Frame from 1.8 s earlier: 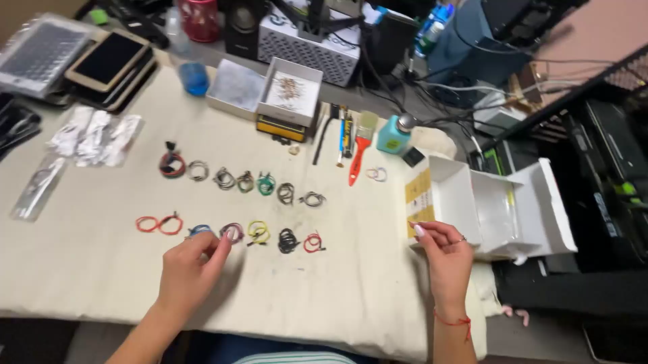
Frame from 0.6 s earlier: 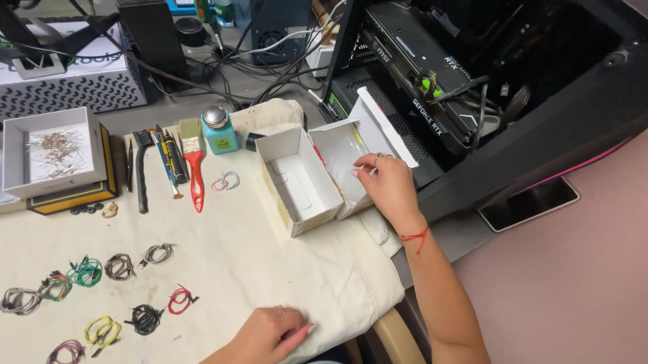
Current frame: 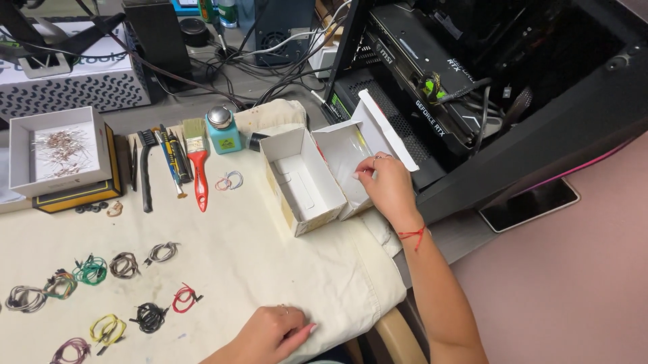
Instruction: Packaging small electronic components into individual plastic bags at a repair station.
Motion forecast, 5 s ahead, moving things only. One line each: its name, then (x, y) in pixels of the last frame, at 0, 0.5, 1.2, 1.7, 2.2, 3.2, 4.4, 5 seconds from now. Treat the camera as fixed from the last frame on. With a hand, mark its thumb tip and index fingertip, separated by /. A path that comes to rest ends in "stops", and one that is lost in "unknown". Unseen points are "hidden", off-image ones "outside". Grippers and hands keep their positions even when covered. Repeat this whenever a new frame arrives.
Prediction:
clear plastic bag: (345, 162) (345, 169) (229, 269) (207, 320) (196, 322) (204, 319) (48, 266) (82, 251)
left hand: (313, 328)/(293, 338) (311, 326)/(294, 334) (219, 307)/(228, 305) (181, 351)/(192, 345) outside outside (122, 291)/(107, 272) (144, 269)/(123, 242)
right hand: (358, 173)/(358, 175) (352, 186)/(351, 188) (262, 304)/(261, 308) (247, 310)/(245, 310) (270, 284)/(249, 272) (251, 245)/(255, 244) (108, 224)/(103, 217) (168, 256)/(150, 252)

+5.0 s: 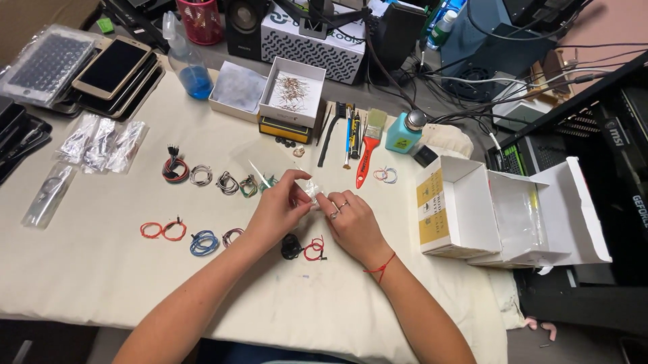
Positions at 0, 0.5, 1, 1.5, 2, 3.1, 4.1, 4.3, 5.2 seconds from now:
clear plastic bag: (278, 172) (275, 172) (280, 174) (281, 174) (290, 176) (265, 161) (273, 161) stops
left hand: (309, 209)/(309, 180) (304, 202)/(304, 181) (308, 206)/(315, 199) (307, 211)/(313, 197) (300, 200)/(307, 192) (288, 202)/(306, 189) (301, 207)/(307, 194) stops
right hand: (327, 208)/(318, 198) (319, 208)/(317, 200) (320, 213)/(319, 207) (315, 218)/(316, 215) (324, 213)/(328, 213) (332, 247)/(332, 242) (327, 249)/(330, 244) (324, 247)/(328, 243) (316, 251)/(325, 236)

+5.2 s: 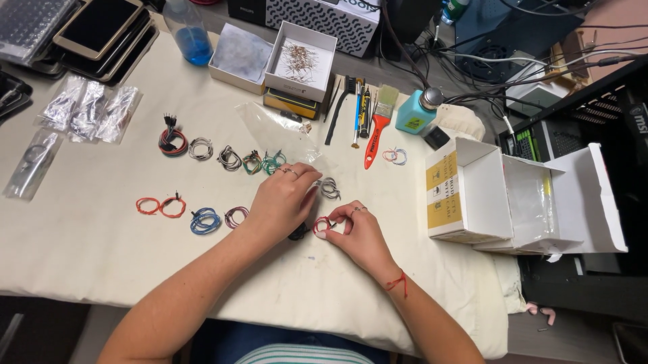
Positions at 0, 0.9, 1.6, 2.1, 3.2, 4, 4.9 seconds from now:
clear plastic bag: (281, 136) (281, 136) (279, 138) (278, 136) (292, 146) (342, 162) (351, 179)
coiled red wire with black connectors: (323, 226) (324, 226) (316, 181) (318, 177) (321, 173) (372, 167) (373, 175)
left hand: (312, 190)/(317, 178) (310, 192)/(315, 177) (303, 194)/(311, 174) (305, 190)/(310, 167) (303, 181)/(317, 161) (324, 171)/(355, 154) (339, 184)/(369, 168)
right hand: (322, 235)/(331, 219) (323, 236)/(327, 221) (315, 193)/(324, 175) (319, 187)/(327, 177) (336, 163)/(340, 154) (419, 163)/(374, 156) (378, 177)/(383, 180)

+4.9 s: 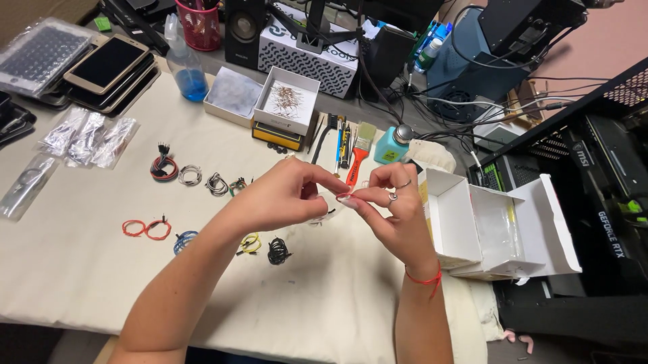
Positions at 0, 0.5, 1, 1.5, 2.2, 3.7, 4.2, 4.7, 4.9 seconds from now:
clear plastic bag: (324, 200) (326, 204) (331, 203) (338, 180) (413, 145) (359, 176) (362, 171) (377, 166) (372, 164)
coiled red wire with black connectors: (343, 197) (340, 205) (332, 216) (350, 212) (338, 219) (350, 185) (347, 195) (360, 187) (355, 182)
left hand: (313, 205)/(341, 192) (317, 209)/(344, 195) (313, 209)/(342, 191) (308, 162)/(335, 134) (345, 210)/(350, 215) (350, 205)/(355, 171) (355, 192)/(358, 183) (353, 194)/(355, 171) (346, 180)/(350, 164)
right hand: (347, 199)/(352, 201) (343, 202)/(348, 204) (353, 196)/(359, 199) (351, 195)/(348, 191) (433, 160)/(412, 152) (360, 203)/(370, 187) (358, 200)/(363, 189) (393, 181)/(380, 186) (373, 194)/(376, 186)

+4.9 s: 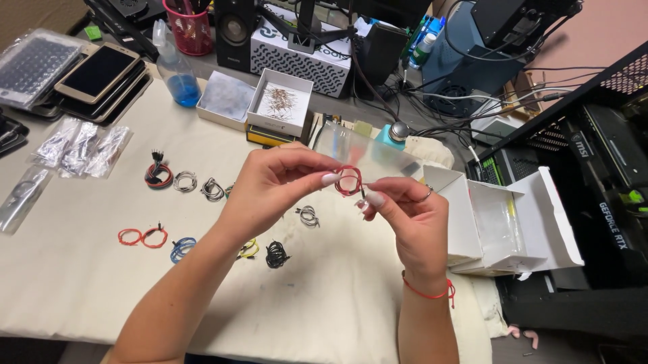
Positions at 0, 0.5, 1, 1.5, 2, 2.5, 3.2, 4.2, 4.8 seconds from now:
clear plastic bag: (364, 164) (365, 162) (365, 185) (357, 189) (367, 190) (366, 183) (356, 199) (357, 193) (341, 217)
coiled red wire with black connectors: (348, 182) (352, 177) (352, 193) (352, 187) (363, 196) (356, 198) (355, 194) (345, 190) (348, 185)
left hand: (338, 181)/(342, 165) (330, 171)/(326, 172) (327, 182)/(326, 189) (322, 179)/(325, 177) (336, 186)/(340, 186) (333, 179)/(343, 180) (330, 183)/(333, 184) (353, 210)/(345, 167) (346, 192)/(336, 206)
right hand: (367, 194)/(370, 185) (402, 188)/(397, 196) (409, 205)/(399, 206) (418, 203)/(406, 199) (408, 205)/(395, 207) (405, 201)/(390, 194) (394, 207)/(389, 203) (390, 196)/(392, 205) (394, 197)/(406, 204)

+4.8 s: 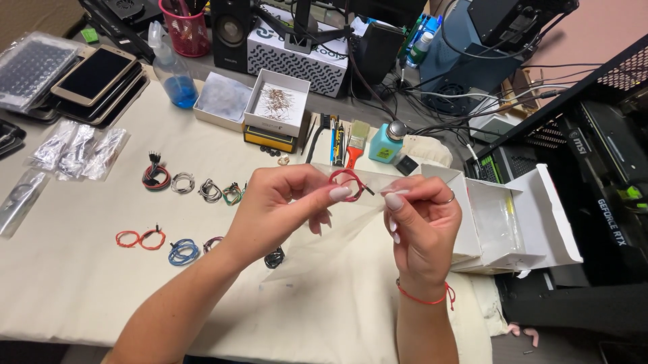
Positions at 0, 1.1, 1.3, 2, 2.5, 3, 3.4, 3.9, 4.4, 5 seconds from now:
clear plastic bag: (339, 217) (339, 218) (340, 216) (334, 216) (333, 216) (338, 211) (334, 214) (345, 210) (355, 209) (347, 205)
coiled red wire with black connectors: (346, 186) (358, 192) (357, 188) (350, 191) (350, 190) (353, 185) (350, 184) (356, 187) (359, 197) (352, 182)
left hand: (344, 193)/(335, 207) (339, 186)/(332, 227) (331, 172)/(338, 197) (347, 198)/(344, 188) (346, 194)/(345, 188) (335, 177)/(345, 182) (340, 194)/(344, 182) (337, 192)/(352, 179) (315, 183)/(347, 184) (338, 194)/(340, 171)
right hand: (392, 197)/(404, 204) (370, 202)/(378, 190) (372, 200)/(380, 188) (362, 205)/(373, 197) (362, 204)/(371, 195) (387, 187)/(376, 183) (365, 206)/(370, 187) (387, 204)/(388, 193) (411, 208)/(394, 206) (372, 198)/(394, 166)

